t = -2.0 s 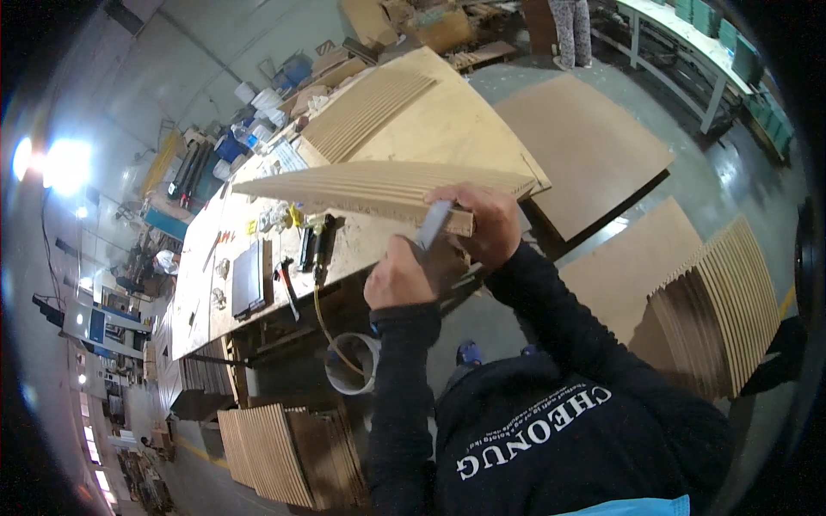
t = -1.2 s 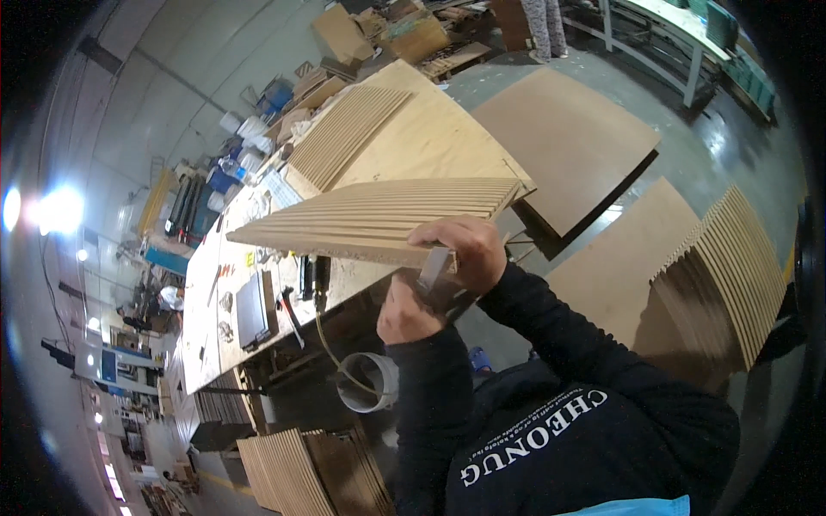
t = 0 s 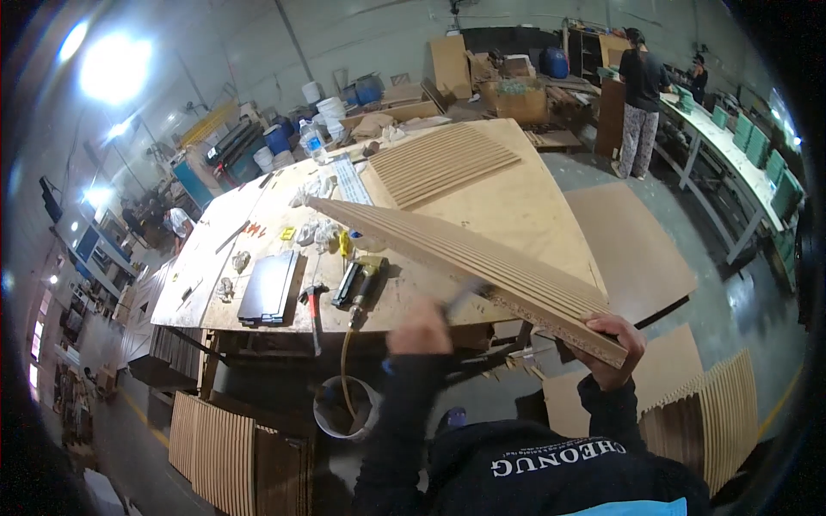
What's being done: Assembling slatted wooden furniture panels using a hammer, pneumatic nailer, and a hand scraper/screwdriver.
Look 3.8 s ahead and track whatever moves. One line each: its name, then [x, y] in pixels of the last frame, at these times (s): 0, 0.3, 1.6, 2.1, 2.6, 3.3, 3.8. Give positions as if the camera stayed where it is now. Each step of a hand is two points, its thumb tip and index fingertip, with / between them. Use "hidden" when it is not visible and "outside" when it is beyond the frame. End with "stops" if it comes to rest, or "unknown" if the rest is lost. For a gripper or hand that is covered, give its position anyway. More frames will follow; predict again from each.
slatted wooden panel: [478, 264] [463, 262] [477, 270] [544, 301] [549, 314] [567, 318] [547, 284]
blue-handled scraper knife: [452, 306] [398, 287] hidden [394, 340] [384, 336] [493, 314] hidden
left hand: [421, 305]/[421, 306] [397, 293]/[395, 296] [346, 271]/[360, 270] [406, 345]/[396, 334] [399, 334]/[390, 321] [501, 319]/[503, 313] [552, 338]/[549, 314]
right hand: [572, 339]/[595, 322] [568, 332]/[591, 314] [674, 370]/[680, 349] [634, 354]/[643, 361] [537, 368]/[563, 378] [495, 355]/[514, 366] [474, 351]/[474, 348]

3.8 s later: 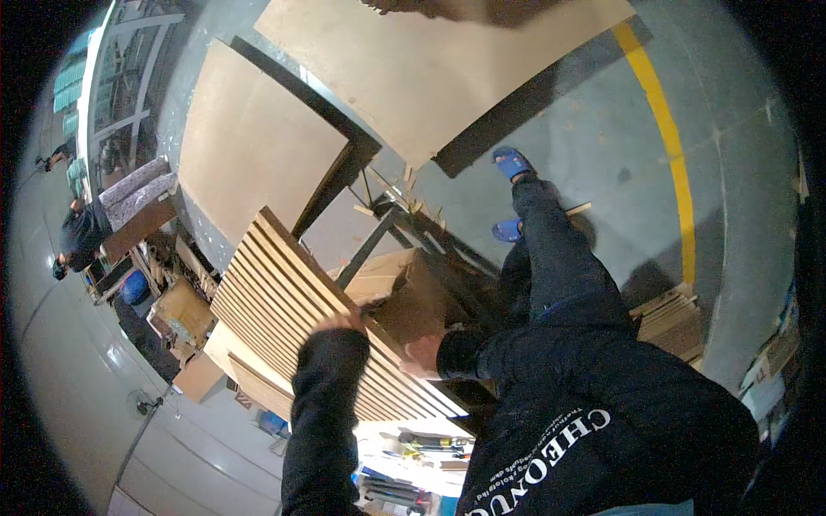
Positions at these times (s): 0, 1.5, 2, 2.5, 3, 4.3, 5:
slatted wooden panel: [303, 322] [330, 347] [330, 347] [322, 342] [322, 323] [312, 328] [312, 328]
blue-handled scraper knife: hidden hidden hidden [519, 435] [503, 409] [612, 413] [449, 393]
left hand: [357, 304]/[332, 312] [441, 403]/[428, 406] [490, 446]/[481, 449] [533, 434]/[525, 433] [514, 411]/[512, 405] [601, 413]/[600, 405] [448, 393]/[441, 391]
right hand: [428, 327]/[425, 317] [649, 260]/[640, 250] [662, 258]/[656, 240] [353, 301]/[366, 236] [332, 259]/[328, 202] [533, 401]/[515, 396] [507, 326]/[481, 301]

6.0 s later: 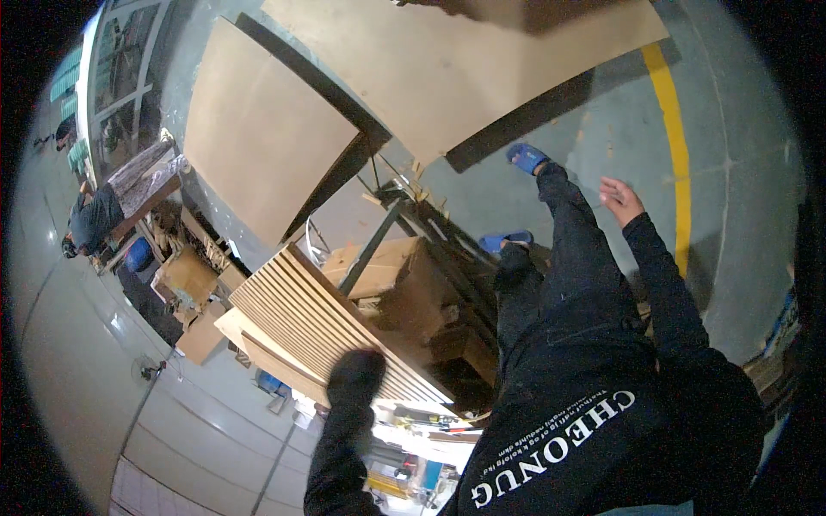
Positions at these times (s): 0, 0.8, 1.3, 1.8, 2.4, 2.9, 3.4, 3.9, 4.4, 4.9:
slatted wooden panel: [316, 329] [316, 329] [316, 329] [367, 291] [358, 324] [358, 319] [361, 324] [351, 315] [364, 318] [364, 329]
blue-handled scraper knife: hidden [525, 460] [486, 376] [472, 386] [459, 379] [445, 398] [434, 369] [436, 356] [419, 293] [557, 271]
left hand: [352, 331]/[347, 334] [529, 450]/[529, 449] [474, 380]/[477, 371] [470, 388]/[468, 386] [455, 394]/[453, 387] [447, 395]/[439, 410] [428, 367]/[427, 382] [431, 351]/[427, 370] [412, 282]/[400, 302] [556, 269]/[544, 276]
right hand: [601, 197]/[602, 179] [445, 300]/[431, 284] [301, 233]/[278, 220] [354, 156]/[348, 142] [318, 209]/[325, 199] [341, 245]/[337, 233] [344, 261]/[339, 249] [346, 268]/[346, 243] [358, 286]/[348, 261] [420, 330]/[399, 337]

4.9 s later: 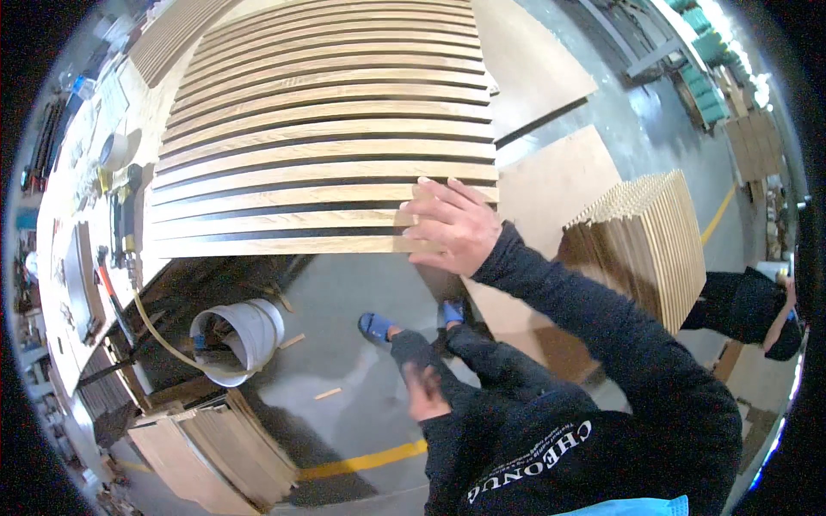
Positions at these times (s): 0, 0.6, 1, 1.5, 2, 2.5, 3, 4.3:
slatted wooden panel: [323, 129] [338, 115] [316, 113] [320, 104] [321, 97] [335, 101] [356, 153] [605, 232]
blue-handled scraper knife: [423, 381] [221, 300] [245, 330] [265, 349] [396, 214] [469, 216] hidden hidden
left hand: [427, 379]/[406, 367] [205, 267]/[208, 258] [227, 286]/[237, 284] [248, 314]/[243, 311] [410, 219]/[394, 219] [465, 211]/[466, 158] [207, 175]/[199, 159] [579, 121]/[572, 111]
right hand: [421, 255]/[413, 223] [521, 179]/[537, 158] [531, 142]/[563, 151] [488, 147]/[533, 148] [395, 238]/[438, 210] [333, 248]/[326, 257] [504, 233]/[494, 235] [623, 347]/[599, 353]

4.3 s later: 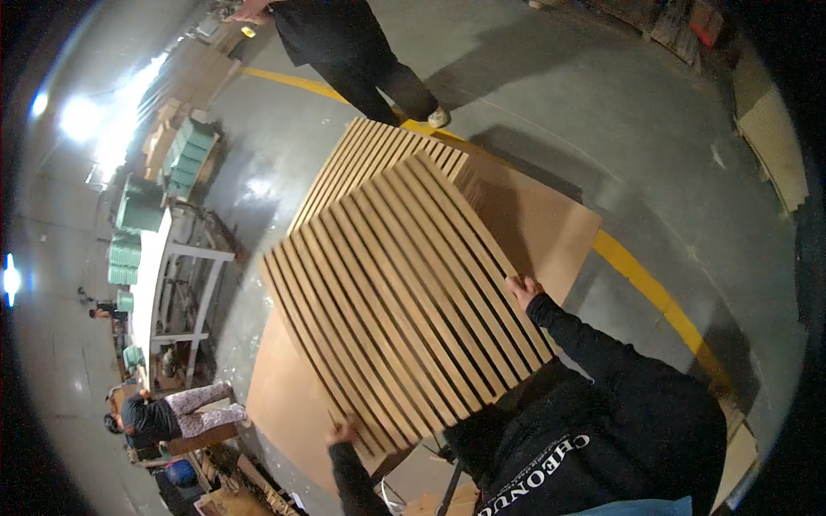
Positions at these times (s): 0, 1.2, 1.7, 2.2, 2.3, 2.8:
slatted wooden panel: [400, 303] [353, 208] [336, 213] [366, 213] [366, 213] [372, 209]
blue-handled scraper knife: hidden [299, 273] [322, 281] [332, 287] [336, 286] hidden
left hand: [346, 419]/[341, 421] [295, 263]/[294, 271] [325, 272]/[325, 279] [333, 279]/[336, 283] [338, 278]/[338, 281] [338, 276]/[324, 273]
right hand: [504, 280]/[519, 276] [444, 267]/[457, 265] [421, 279]/[431, 272] [461, 194]/[466, 196] [463, 195]/[472, 193] [307, 192]/[299, 174]

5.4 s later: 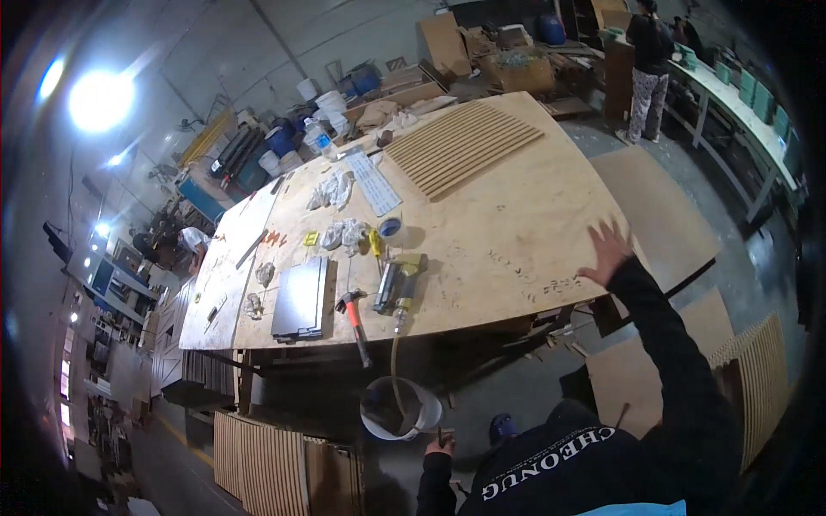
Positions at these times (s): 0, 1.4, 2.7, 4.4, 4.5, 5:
slatted wooden panel: [462, 146] [464, 156] [551, 224] [565, 249] stops
blue-handled scraper knife: [440, 440] [454, 324] [449, 270] hidden hidden [436, 387]
left hand: [454, 436]/[451, 432] [461, 311]/[452, 311] [461, 266]/[457, 268] [455, 353]/[449, 354] [442, 351]/[436, 352] [434, 347]/[427, 347]
right hand: [594, 262]/[588, 249] [499, 205]/[495, 194] [630, 307]/[632, 306] [640, 296]/[644, 293] [640, 313]/[643, 308] [641, 312]/[643, 299]

